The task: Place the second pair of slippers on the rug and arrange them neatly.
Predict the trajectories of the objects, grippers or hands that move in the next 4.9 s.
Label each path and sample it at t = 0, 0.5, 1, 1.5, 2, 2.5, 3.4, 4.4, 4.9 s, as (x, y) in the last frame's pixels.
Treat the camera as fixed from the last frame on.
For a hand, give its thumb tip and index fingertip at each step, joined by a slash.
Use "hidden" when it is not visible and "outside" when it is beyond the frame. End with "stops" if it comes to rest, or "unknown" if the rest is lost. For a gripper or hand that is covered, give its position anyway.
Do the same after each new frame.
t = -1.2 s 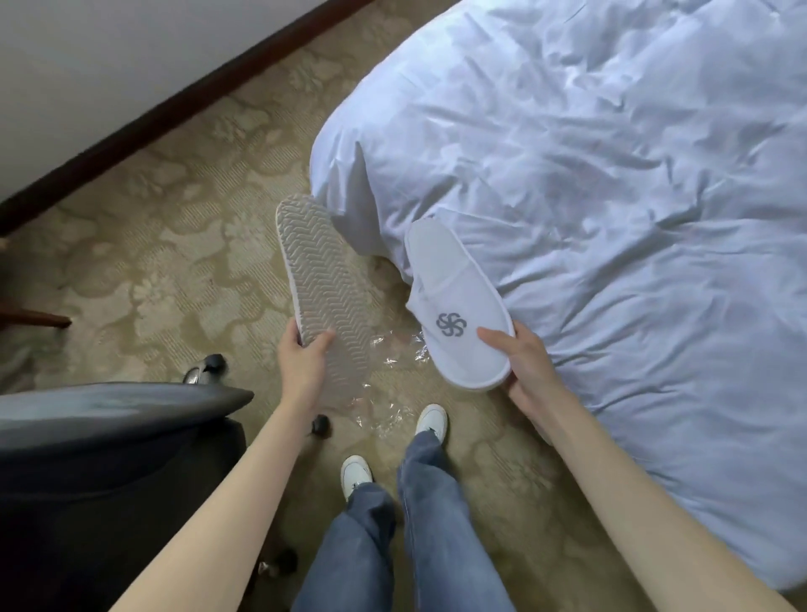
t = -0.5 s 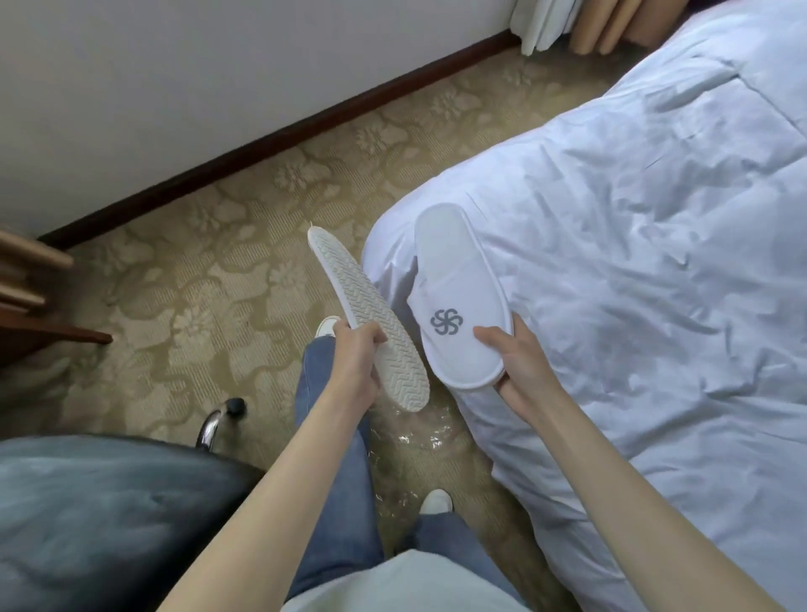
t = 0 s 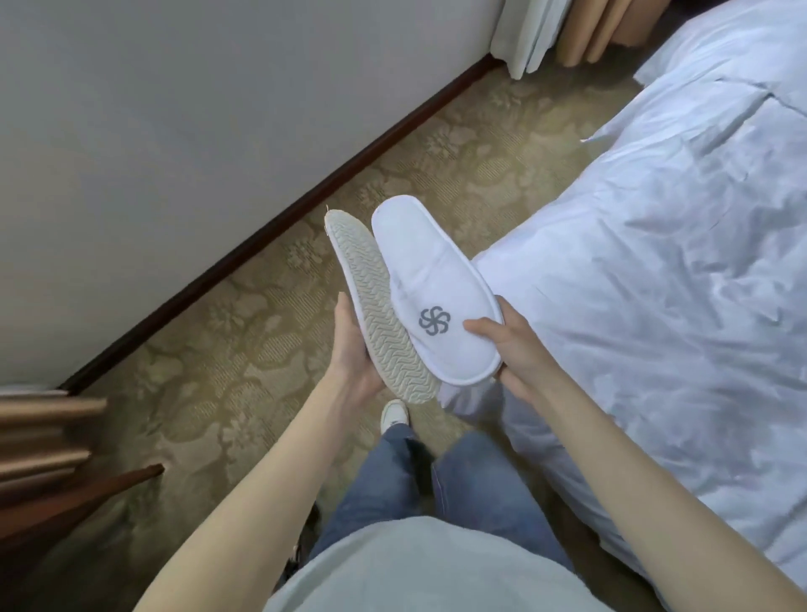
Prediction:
white slipper with gray flower logo: (376, 307) (366, 175) (393, 66) (410, 12) (512, 35) (531, 116) (539, 168) stops
white slipper with gray flower logo: (438, 291) (416, 168) (443, 77) (469, 48) (531, 92) (541, 164) (526, 198) stops
left hand: (362, 290)/(404, 286) (360, 181)/(375, 189) (380, 74)/(382, 81) (403, 1)/(400, 19) (510, 30)/(502, 30) (529, 110)/(531, 109) (540, 154)/(545, 154) (515, 187)/(528, 171) (513, 182)/(526, 166)
right hand: (462, 323)/(461, 300) (426, 190)/(431, 173) (448, 88)/(456, 82) (469, 43)/(475, 52) (533, 92)/(531, 94) (522, 162)/(527, 163) (509, 195)/(510, 197) (542, 194)/(551, 181) (531, 191)/(541, 180)

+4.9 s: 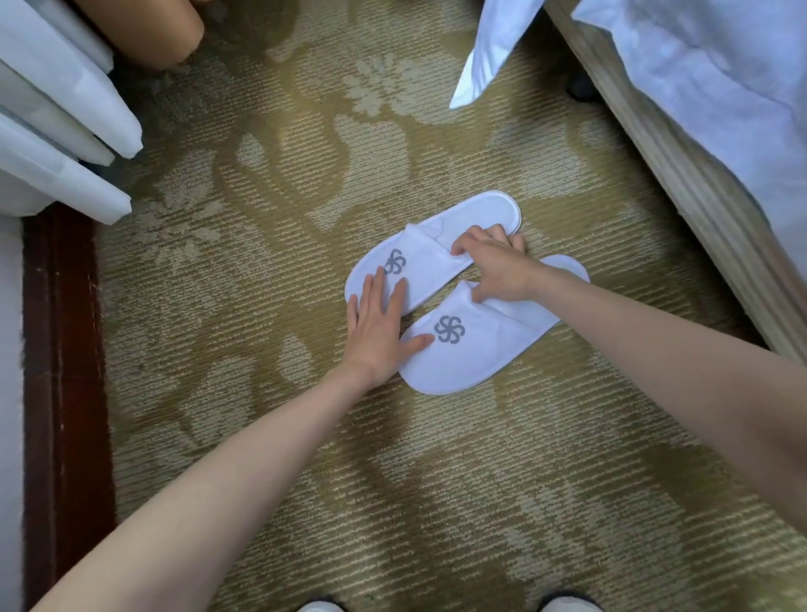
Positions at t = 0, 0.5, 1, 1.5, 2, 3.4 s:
white slipper with gray flower logo: (431, 254) (448, 256) (450, 253) (472, 243) (457, 241) (443, 249)
white slipper with gray flower logo: (490, 326) (496, 316) (498, 316) (490, 309) (486, 310) (481, 319)
left hand: (431, 331)/(400, 274) (428, 322)/(412, 270) (430, 322)/(420, 308) (422, 301)/(415, 300) (416, 304)/(412, 299) (381, 290)/(399, 295)
right hand: (473, 293)/(454, 256) (474, 271)/(476, 270) (466, 261)/(474, 263) (492, 252)/(503, 257) (475, 251)/(488, 252) (516, 259)/(503, 259)

